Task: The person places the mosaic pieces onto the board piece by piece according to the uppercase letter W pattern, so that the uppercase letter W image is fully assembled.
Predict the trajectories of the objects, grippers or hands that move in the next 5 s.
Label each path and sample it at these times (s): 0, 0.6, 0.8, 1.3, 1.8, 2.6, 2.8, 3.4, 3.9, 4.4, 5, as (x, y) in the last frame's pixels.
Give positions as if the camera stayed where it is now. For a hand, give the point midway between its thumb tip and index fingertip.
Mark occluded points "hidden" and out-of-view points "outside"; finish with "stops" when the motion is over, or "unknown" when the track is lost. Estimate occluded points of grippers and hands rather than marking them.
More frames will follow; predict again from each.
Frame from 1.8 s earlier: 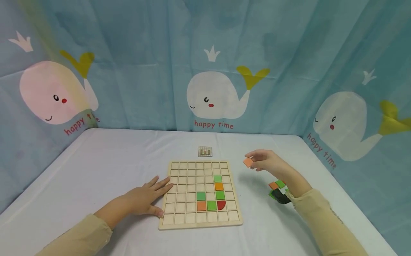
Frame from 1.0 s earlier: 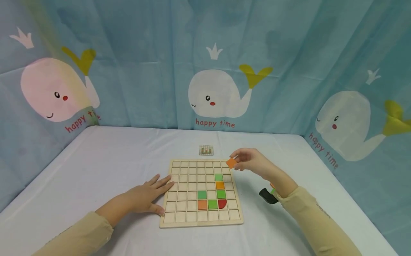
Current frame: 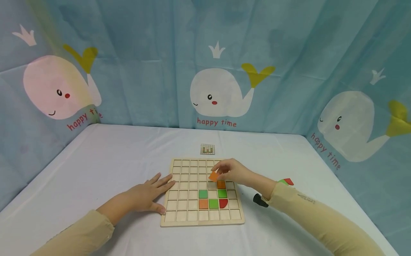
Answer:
orange square tile: (214, 176) (206, 182) (203, 184) stops
right hand: (210, 176) (202, 182) (200, 184) (198, 186) (206, 180) (246, 167) (253, 166) (268, 165) (273, 170) (276, 173) (280, 178)

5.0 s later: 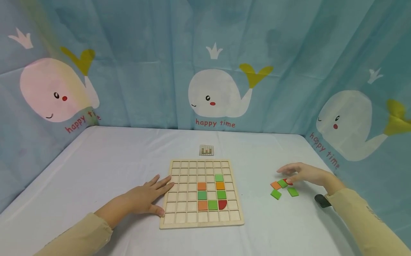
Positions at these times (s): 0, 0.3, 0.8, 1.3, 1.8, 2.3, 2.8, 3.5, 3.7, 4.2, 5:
orange square tile: (275, 186) (275, 186) (275, 186) (275, 186) (275, 185) (274, 183) (270, 169) (248, 165) (242, 165) (229, 167) (212, 176)
right hand: (279, 178) (278, 180) (275, 185) (273, 187) (274, 188) (274, 186) (268, 172) (246, 164) (240, 165) (226, 167) (208, 175)

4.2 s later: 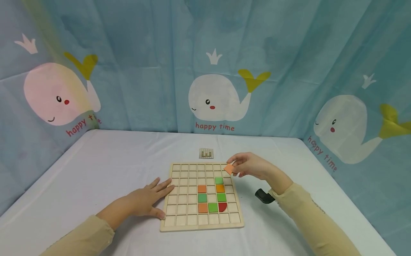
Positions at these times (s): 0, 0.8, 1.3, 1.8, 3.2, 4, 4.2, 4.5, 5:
orange square tile: (229, 169) (212, 178) (202, 181) (195, 185) (183, 189) stops
right hand: (226, 169) (208, 177) (198, 181) (190, 184) (181, 187) (206, 171) (215, 168) (227, 165) (242, 164)

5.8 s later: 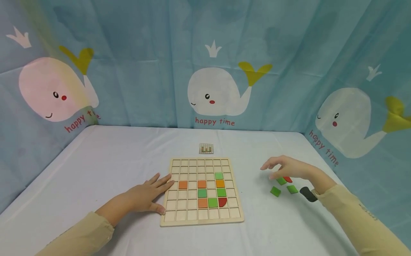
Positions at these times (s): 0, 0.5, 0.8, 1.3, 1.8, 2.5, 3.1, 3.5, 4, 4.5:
green square tile: (275, 191) (275, 191) (275, 191) (275, 191) (273, 187) (266, 175) (251, 174) (242, 177) (231, 181) (220, 186)
right hand: (263, 175) (272, 189) (273, 192) (272, 193) (271, 190) (265, 177) (249, 173) (240, 176) (229, 180) (218, 186)

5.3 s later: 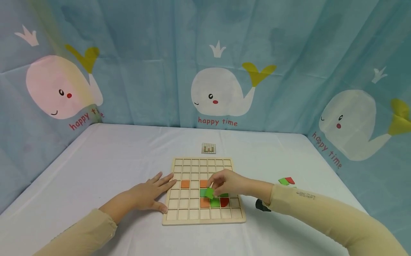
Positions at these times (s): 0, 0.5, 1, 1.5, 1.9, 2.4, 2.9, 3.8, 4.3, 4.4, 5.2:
green square tile: (209, 193) (201, 195) (194, 200) stops
right hand: (206, 195) (197, 197) (189, 201) (188, 203) (188, 199) (205, 187) (223, 177) (249, 166) (265, 165) (268, 165) (284, 167)

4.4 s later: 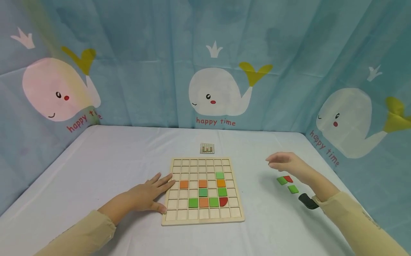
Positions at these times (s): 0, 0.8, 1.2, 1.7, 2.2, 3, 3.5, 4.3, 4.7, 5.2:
red quarter-circle tile: (288, 178) (288, 178) (288, 178) (288, 178) (287, 178) (288, 175) (289, 173) (268, 173) (255, 172) (243, 179)
right hand: (266, 164) (282, 166) (285, 174) (286, 180) (286, 182) (287, 180) (288, 176) (263, 175) (251, 175) (236, 178)

